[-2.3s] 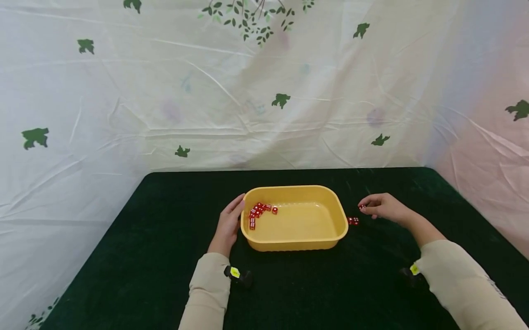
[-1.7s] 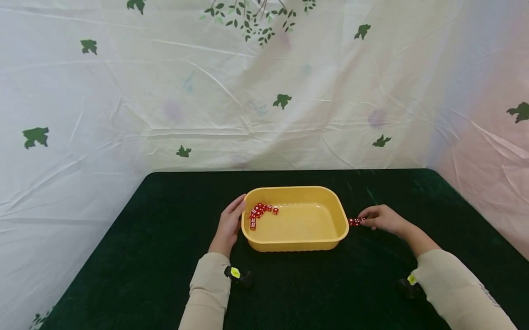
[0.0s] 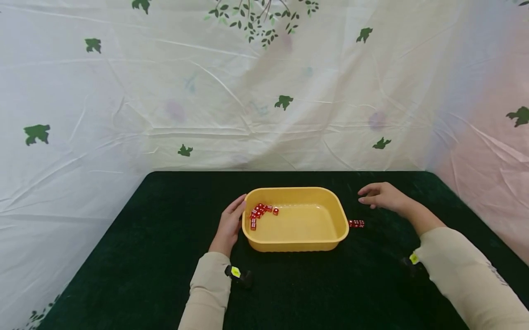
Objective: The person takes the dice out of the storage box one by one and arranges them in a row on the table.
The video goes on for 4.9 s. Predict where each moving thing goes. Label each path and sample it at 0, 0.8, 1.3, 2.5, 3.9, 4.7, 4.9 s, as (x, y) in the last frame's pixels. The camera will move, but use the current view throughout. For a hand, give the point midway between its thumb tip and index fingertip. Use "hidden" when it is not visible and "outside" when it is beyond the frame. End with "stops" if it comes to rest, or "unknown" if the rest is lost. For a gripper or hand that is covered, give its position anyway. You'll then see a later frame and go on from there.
right hand: (359, 196) (324, 184) (304, 189) (278, 207) (277, 213) stops

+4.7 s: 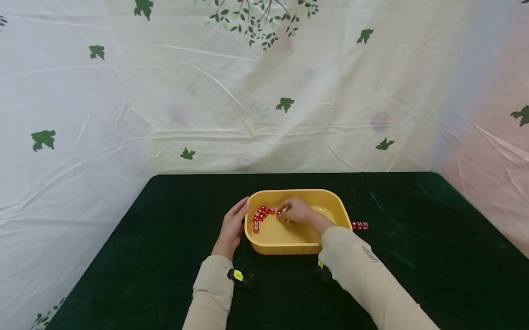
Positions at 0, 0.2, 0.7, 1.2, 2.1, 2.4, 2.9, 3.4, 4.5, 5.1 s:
red die with white pips: (279, 213) (281, 211) (288, 204) (302, 195) (349, 188) (362, 196) (373, 212) (371, 220) (371, 223) (371, 225)
right hand: (279, 215) (279, 213) (288, 205) (301, 197) (349, 188) (362, 195) (373, 210) (372, 219) (370, 220) (377, 204)

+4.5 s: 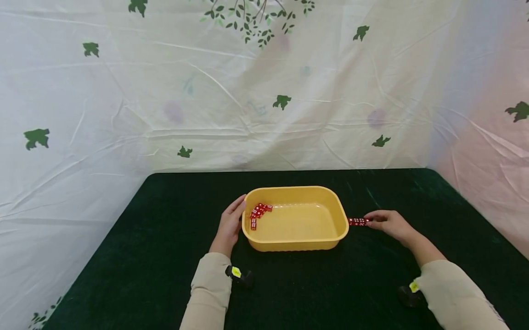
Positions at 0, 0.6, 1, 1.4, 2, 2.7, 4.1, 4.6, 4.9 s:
right hand: (366, 219) (373, 203) (364, 184) (349, 173) (319, 173) (287, 187) (268, 205) (269, 210) (268, 212)

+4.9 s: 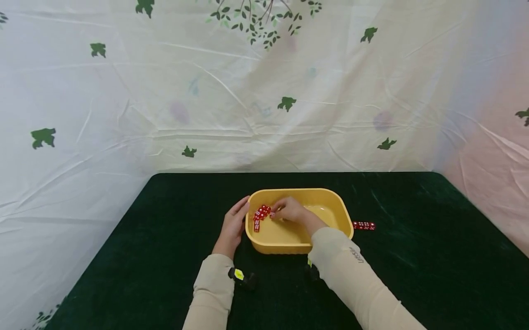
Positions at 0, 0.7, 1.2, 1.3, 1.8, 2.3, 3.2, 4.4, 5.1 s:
red die with white pips: (272, 214) (272, 215) (271, 208) (273, 206) (293, 196) (326, 188) (376, 212) (378, 226) (378, 228)
right hand: (272, 215) (272, 214) (272, 209) (273, 207) (293, 197) (326, 189) (377, 210) (378, 224) (377, 223)

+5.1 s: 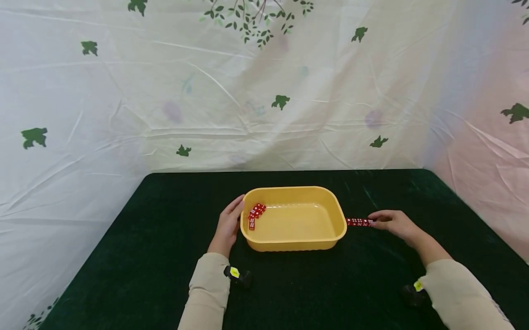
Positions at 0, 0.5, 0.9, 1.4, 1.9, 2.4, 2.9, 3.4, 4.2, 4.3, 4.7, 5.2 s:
right hand: (370, 219) (375, 203) (360, 184) (328, 176) (298, 179) (274, 188) (264, 199) (262, 205) (264, 209) (264, 210) (266, 213) (266, 214)

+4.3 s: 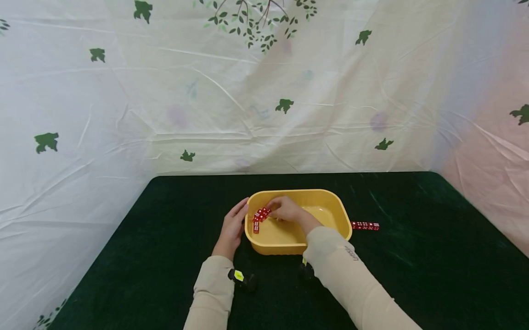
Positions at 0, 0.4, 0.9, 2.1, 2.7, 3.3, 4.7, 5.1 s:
red die with white pips: (269, 210) (271, 212) (271, 215) (307, 180) (349, 180) (380, 203) (385, 228) (384, 222)
right hand: (268, 212) (270, 215) (270, 216) (306, 182) (347, 179) (380, 201) (385, 224) (388, 207)

